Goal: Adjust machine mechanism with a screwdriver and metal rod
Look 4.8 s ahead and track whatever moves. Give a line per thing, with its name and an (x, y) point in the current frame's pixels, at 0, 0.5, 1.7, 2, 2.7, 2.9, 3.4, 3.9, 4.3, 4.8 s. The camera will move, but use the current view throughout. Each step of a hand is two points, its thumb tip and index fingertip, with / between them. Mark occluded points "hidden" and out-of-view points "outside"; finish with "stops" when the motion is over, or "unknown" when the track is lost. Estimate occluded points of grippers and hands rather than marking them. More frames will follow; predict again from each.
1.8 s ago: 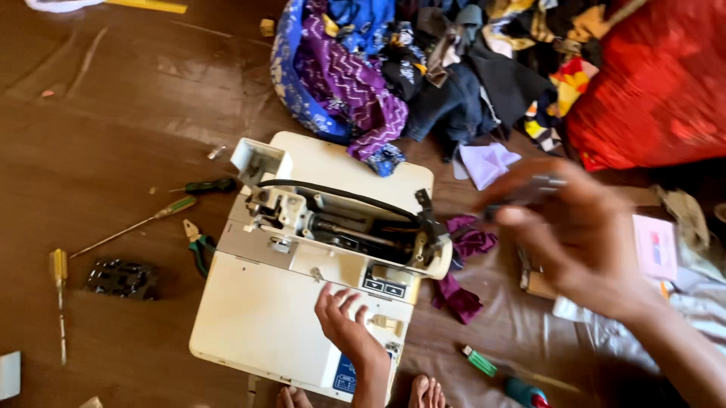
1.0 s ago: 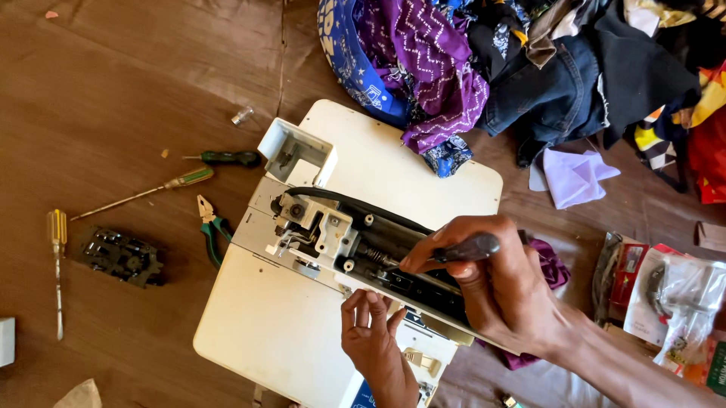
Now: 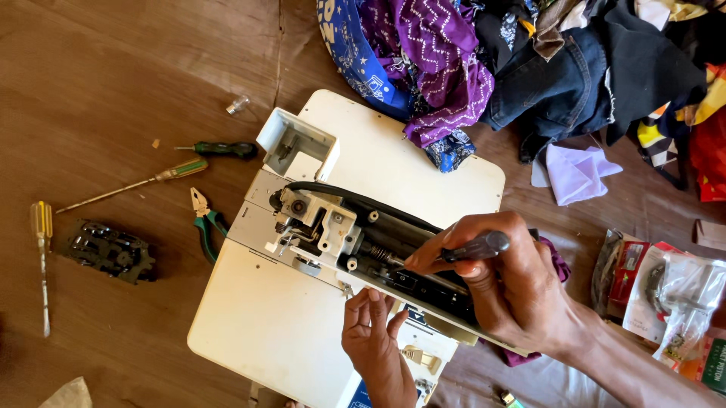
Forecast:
dark-handled screwdriver: (461, 252) (449, 267) (454, 276) (477, 268) (403, 248) (391, 250) (390, 252) (514, 157) (500, 198) (467, 218)
left hand: (373, 292)/(378, 293) (373, 292)/(378, 293) (372, 301)/(367, 302) (372, 300)/(368, 305) (382, 293)/(372, 303) (384, 296)/(370, 304) (383, 294)/(373, 303) (378, 294)/(371, 300) (382, 298)/(367, 305) (380, 294)/(370, 299)
right hand: (466, 267)/(456, 242) (453, 277)/(433, 256) (448, 283)/(444, 268) (482, 274)/(469, 252) (394, 258)/(426, 275) (400, 265)/(422, 276) (391, 270)/(418, 276) (526, 164)/(464, 180) (505, 217)/(493, 175) (474, 228)/(467, 204)

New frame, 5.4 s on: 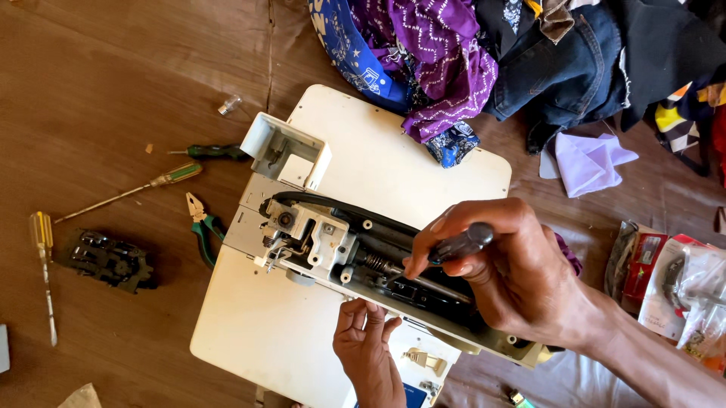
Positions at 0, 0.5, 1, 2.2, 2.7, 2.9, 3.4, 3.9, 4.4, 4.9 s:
dark-handled screwdriver: (451, 248) (444, 243) (446, 248) (435, 276) (449, 282) (441, 277) (440, 274) (430, 301) (436, 288) (425, 303)
right hand: (459, 258)/(449, 230) (452, 255)/(441, 227) (456, 263)/(442, 231) (445, 282)/(429, 260) (458, 277)/(440, 267) (457, 285)/(433, 263) (453, 283)/(434, 260) (444, 310)/(419, 298) (451, 293)/(430, 269) (442, 311)/(415, 289)

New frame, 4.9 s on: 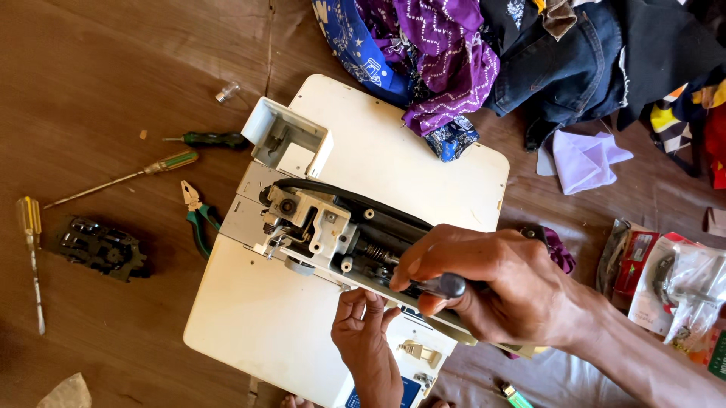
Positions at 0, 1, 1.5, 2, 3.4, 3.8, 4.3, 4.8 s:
dark-handled screwdriver: (436, 286) (437, 280) (447, 272) (455, 295) (442, 285) (448, 271) (457, 259) (456, 262)
left hand: (374, 289)/(375, 296) (374, 292)/(326, 286) (369, 286)/(378, 261) (363, 289)/(383, 263) (380, 284)/(370, 289) (382, 286)/(376, 287) (380, 288)/(374, 286) (386, 286)/(380, 283)
right hand: (453, 294)/(425, 272) (428, 301)/(418, 261) (437, 299)/(432, 248) (440, 345)/(441, 280) (417, 331)/(418, 270) (426, 318)/(442, 268) (424, 316)/(451, 255) (425, 316)/(446, 258)

